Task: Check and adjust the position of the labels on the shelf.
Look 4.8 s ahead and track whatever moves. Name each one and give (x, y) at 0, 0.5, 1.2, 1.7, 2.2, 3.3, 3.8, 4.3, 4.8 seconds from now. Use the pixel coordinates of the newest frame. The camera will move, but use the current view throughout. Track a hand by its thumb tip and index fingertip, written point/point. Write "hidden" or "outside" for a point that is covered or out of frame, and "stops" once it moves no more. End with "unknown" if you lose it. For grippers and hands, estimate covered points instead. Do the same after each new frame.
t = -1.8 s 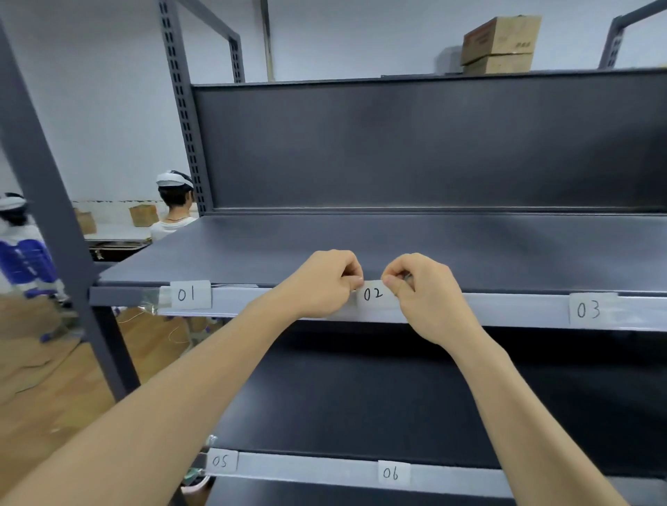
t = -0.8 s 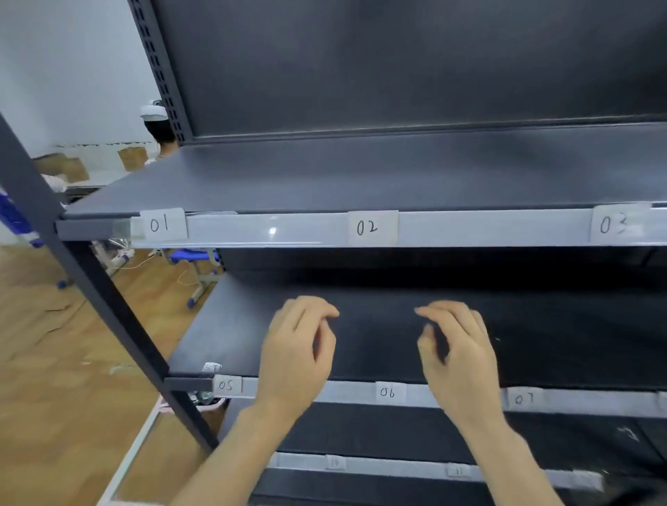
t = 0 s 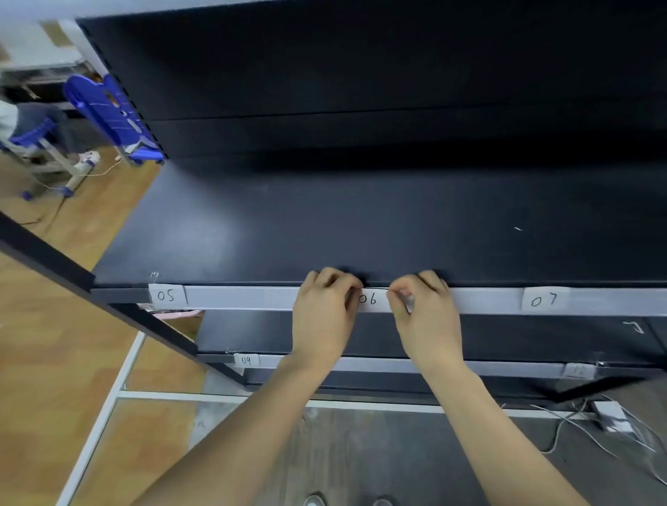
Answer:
white paper label marked 06: (372, 299) (346, 292) (340, 301) (338, 308) stops
white paper label marked 10: (319, 362) (319, 362) (319, 362) (319, 362) (319, 362) (319, 362) (318, 366) (327, 367) (340, 372)
left hand: (351, 294)/(357, 291) (324, 284)/(335, 284) (315, 300)/(330, 287) (249, 342)/(234, 276) outside/(125, 426) (298, 402)/(292, 388) (306, 357)/(309, 354) (317, 355)/(322, 356) (334, 358)/(338, 355)
right hand: (395, 292)/(392, 293) (369, 280)/(368, 286) (358, 301)/(361, 293) (379, 364)/(397, 300) outside/(405, 488) (329, 404)/(328, 385) (325, 362)/(327, 359) (340, 357)/(338, 359) (356, 360)/(351, 360)

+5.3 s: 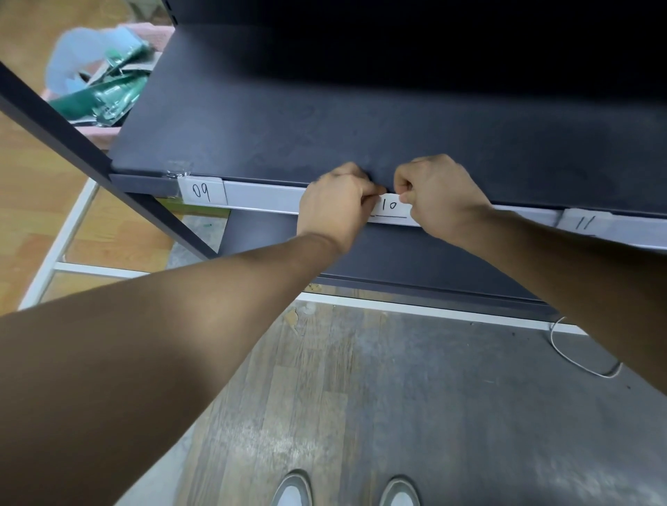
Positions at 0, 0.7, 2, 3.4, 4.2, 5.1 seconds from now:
left hand: (375, 191)/(386, 184) (363, 245)/(367, 182) unknown
right hand: (418, 195)/(404, 195) (419, 252)/(422, 194) unknown

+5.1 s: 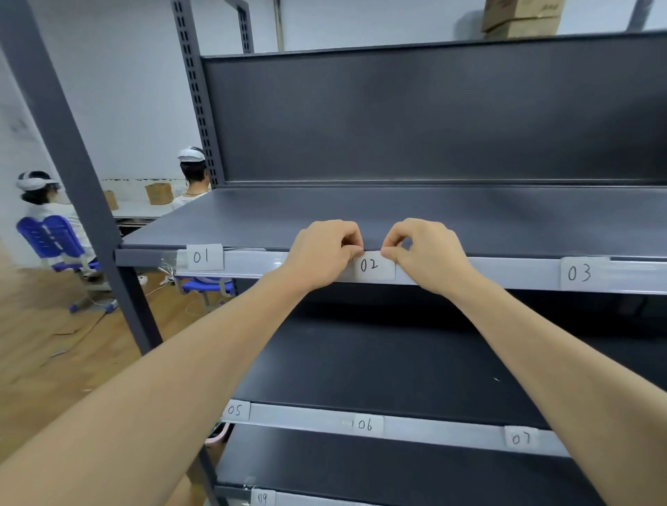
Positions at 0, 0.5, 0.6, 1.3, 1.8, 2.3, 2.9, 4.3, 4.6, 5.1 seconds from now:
white paper label marked 03: (585, 272) (585, 272) (585, 272) (585, 272) (585, 272) (585, 272) (578, 271) (555, 269) (550, 267) (550, 267)
left hand: (357, 243)/(357, 250) (364, 253)/(358, 252) (370, 263)/(361, 253) (594, 412)/(556, 345) outside (576, 465)/(530, 401) (582, 249)/(575, 252) (570, 278)/(566, 265) (513, 418)/(513, 413) (502, 429)/(506, 428)
right hand: (385, 245)/(386, 252) (392, 258)/(385, 253) (397, 272)/(390, 251) outside outside outside (601, 255)/(595, 256) (625, 301)/(611, 279) (565, 421)/(552, 406) (537, 432)/(537, 436)

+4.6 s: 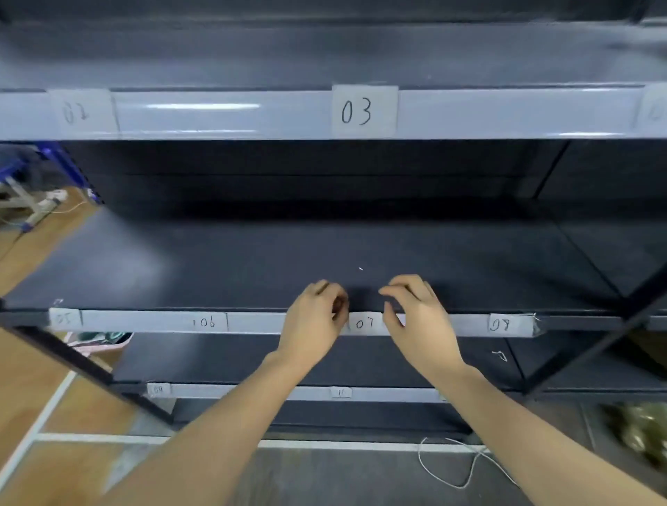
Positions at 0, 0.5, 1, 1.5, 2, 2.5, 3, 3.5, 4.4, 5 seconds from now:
white paper label marked 07: (365, 322) (363, 324) (351, 319) (347, 323) (347, 322) (347, 322) (347, 322) (347, 322) hidden hidden
left hand: (342, 306)/(344, 301) (346, 316)/(349, 315) (328, 314)/(335, 314) (323, 319)/(326, 321) (314, 341)/(307, 310) (320, 469)/(295, 421) outside/(292, 464) (325, 422)/(325, 412) (332, 384)/(333, 387) (331, 386)/(332, 387)
right hand: (389, 305)/(381, 291) (380, 316)/(378, 320) (366, 310)/(362, 314) (365, 322)/(358, 315) (368, 343)/(372, 309) (406, 467)/(414, 406) outside/(398, 471) (360, 431)/(361, 417) (352, 384)/(349, 384) (349, 386)/(349, 387)

